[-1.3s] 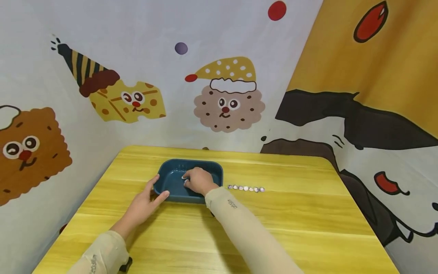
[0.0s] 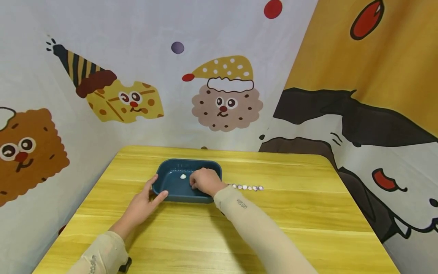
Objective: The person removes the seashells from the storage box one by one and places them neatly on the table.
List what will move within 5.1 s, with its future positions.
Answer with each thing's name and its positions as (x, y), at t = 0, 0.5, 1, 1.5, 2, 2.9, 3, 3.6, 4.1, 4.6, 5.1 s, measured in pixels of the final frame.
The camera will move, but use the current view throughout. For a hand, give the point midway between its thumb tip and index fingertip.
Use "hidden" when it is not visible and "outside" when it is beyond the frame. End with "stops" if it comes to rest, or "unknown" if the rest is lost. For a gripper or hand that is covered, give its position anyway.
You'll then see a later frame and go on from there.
purple-gray seashell: hidden hidden (190, 179) (189, 180) (189, 181) (186, 178) (186, 176) (200, 174) (233, 173) (268, 186) (267, 189)
right hand: (192, 188) (192, 184) (193, 179) (189, 180) (189, 183) (189, 182) (189, 181) (201, 177) (236, 177) (272, 191) (271, 193)

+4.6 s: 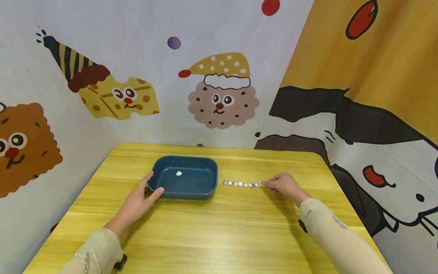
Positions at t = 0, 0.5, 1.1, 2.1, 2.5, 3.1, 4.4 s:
white seashell: (179, 173) (179, 173) (179, 173) (179, 173) hidden hidden (187, 183)
right hand: (267, 187) (267, 190) (266, 189) (181, 174) (177, 177) (187, 184) (188, 185)

